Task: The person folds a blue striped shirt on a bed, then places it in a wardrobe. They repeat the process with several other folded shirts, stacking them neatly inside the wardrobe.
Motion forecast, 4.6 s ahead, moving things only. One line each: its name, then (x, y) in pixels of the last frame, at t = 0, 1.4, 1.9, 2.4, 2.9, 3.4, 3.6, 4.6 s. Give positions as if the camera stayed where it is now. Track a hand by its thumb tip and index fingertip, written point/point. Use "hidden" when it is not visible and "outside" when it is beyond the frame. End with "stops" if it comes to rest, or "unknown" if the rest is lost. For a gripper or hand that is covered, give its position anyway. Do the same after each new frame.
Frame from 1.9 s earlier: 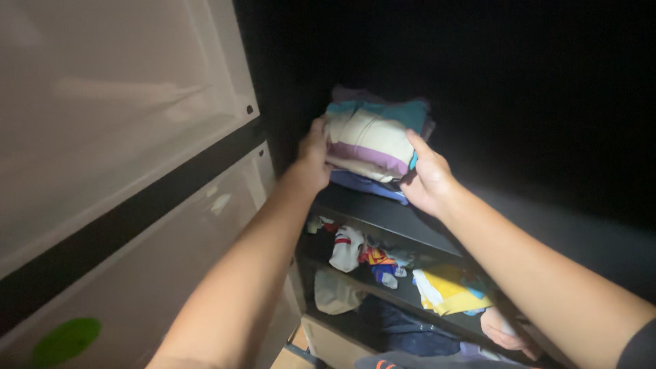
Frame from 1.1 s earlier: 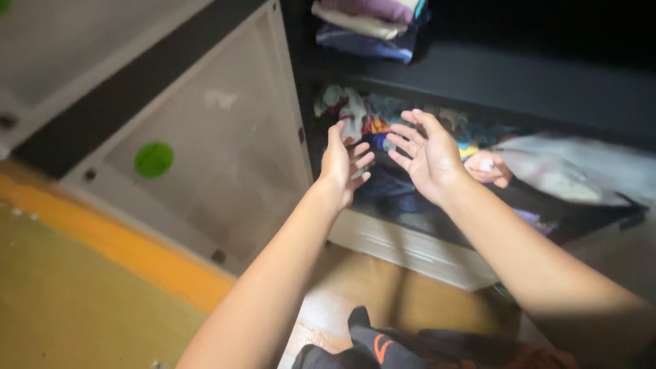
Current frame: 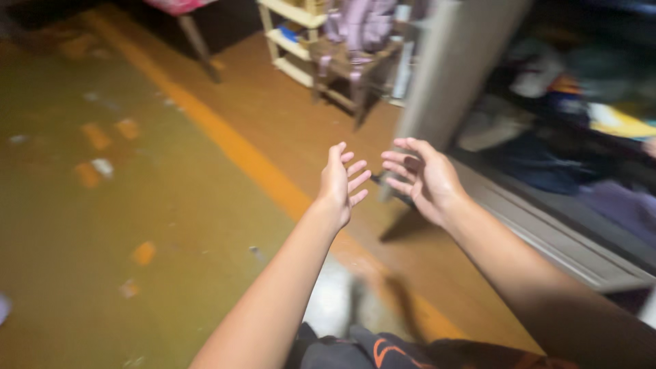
left hand: (340, 145)/(352, 152) outside/(98, 4) outside outside outside outside outside outside
right hand: (412, 139)/(397, 141) outside outside outside outside outside outside outside

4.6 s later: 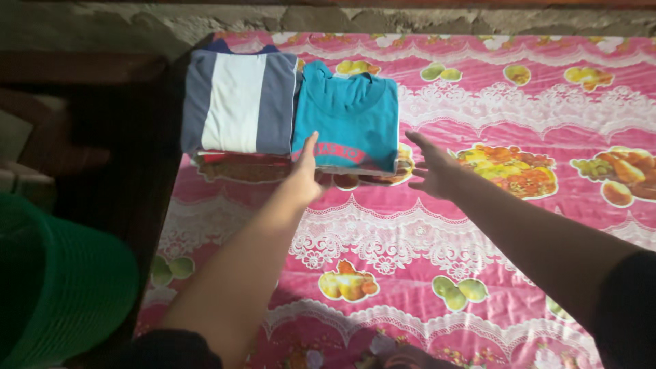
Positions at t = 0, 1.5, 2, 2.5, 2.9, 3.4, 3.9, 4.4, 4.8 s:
folded shirt stack with teal top: (346, 121) (346, 121) (346, 121) (346, 121) hidden hidden hidden hidden (540, 357)
folded blue shirt with wide white stripe: (241, 103) (241, 103) (241, 101) (302, 117) (383, 205) (387, 206) (387, 209) (437, 251) outside
left hand: (315, 132)/(328, 152) (213, 155)/(232, 167) (213, 117)/(226, 128) (262, 137)/(280, 129) (346, 215)/(344, 221) (365, 208)/(333, 197) (357, 194)/(371, 208) (405, 247)/(403, 249) (623, 357)/(575, 324)
right hand: (408, 135)/(421, 150) (328, 132)/(330, 126) (273, 127)/(279, 132) (336, 109)/(319, 120) (413, 198)/(403, 199) (422, 200)/(419, 202) (419, 201)/(399, 211) (476, 238)/(458, 235) outside

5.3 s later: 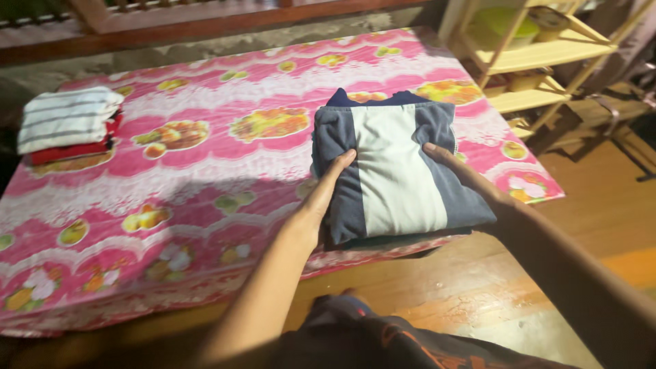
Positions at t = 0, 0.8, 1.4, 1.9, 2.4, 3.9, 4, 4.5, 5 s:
folded shirt stack with teal top: (400, 241) (570, 146) outside outside outside outside outside outside outside
folded blue shirt with wide white stripe: (396, 167) (580, 92) outside outside outside outside outside outside outside
left hand: (353, 157)/(355, 172) (555, 69)/(535, 104) outside outside outside outside outside outside outside
right hand: (436, 154)/(412, 168) (620, 76)/(579, 101) outside outside outside outside outside outside outside

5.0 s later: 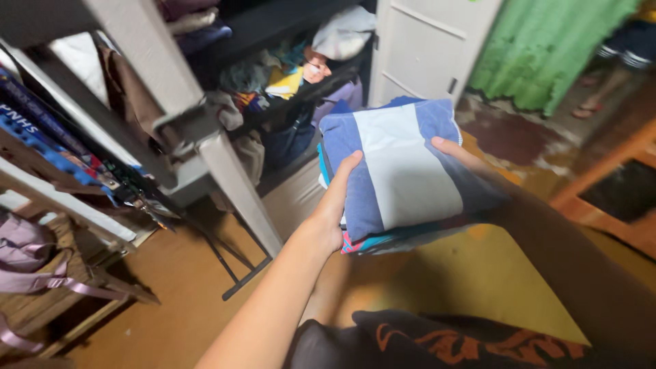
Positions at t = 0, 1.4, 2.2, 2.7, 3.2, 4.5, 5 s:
folded shirt stack with teal top: (410, 238) outside outside outside outside hidden hidden
folded blue shirt with wide white stripe: (404, 166) outside outside outside hidden hidden hidden
left hand: (357, 153)/(382, 170) outside outside outside/(227, 21) (309, 64)/(310, 70) outside unknown
right hand: (437, 140)/(406, 163) outside outside outside (344, 38)/(335, 43) outside outside

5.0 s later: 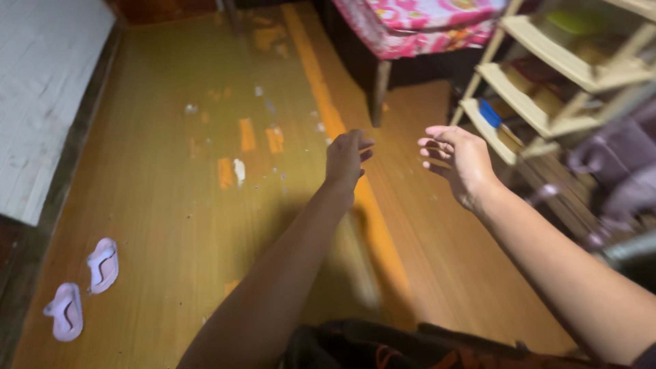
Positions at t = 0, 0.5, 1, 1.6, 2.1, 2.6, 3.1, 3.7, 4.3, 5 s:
left hand: (360, 132)/(364, 133) (289, 33)/(296, 41) outside outside outside outside outside outside outside outside
right hand: (441, 136)/(431, 132) (337, 23)/(334, 22) outside outside outside outside outside outside outside outside

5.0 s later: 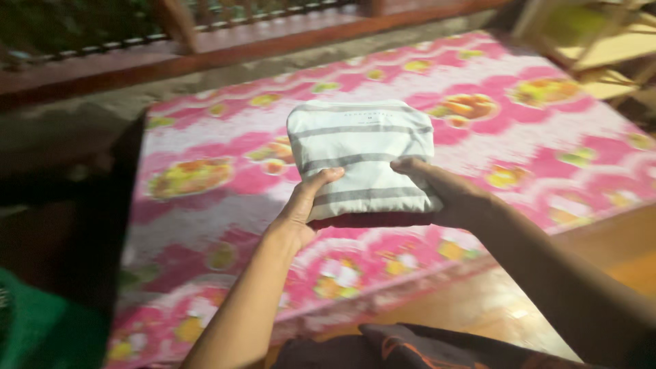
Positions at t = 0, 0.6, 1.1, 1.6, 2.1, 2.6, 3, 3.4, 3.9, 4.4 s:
folded stack with white gray-striped top and red shirt: (364, 161) (641, 182) outside outside outside outside outside outside outside outside
left hand: (338, 172)/(343, 172) (651, 155)/(614, 170) outside outside outside outside outside outside outside outside
right hand: (400, 164)/(385, 169) outside outside outside outside outside outside outside outside outside

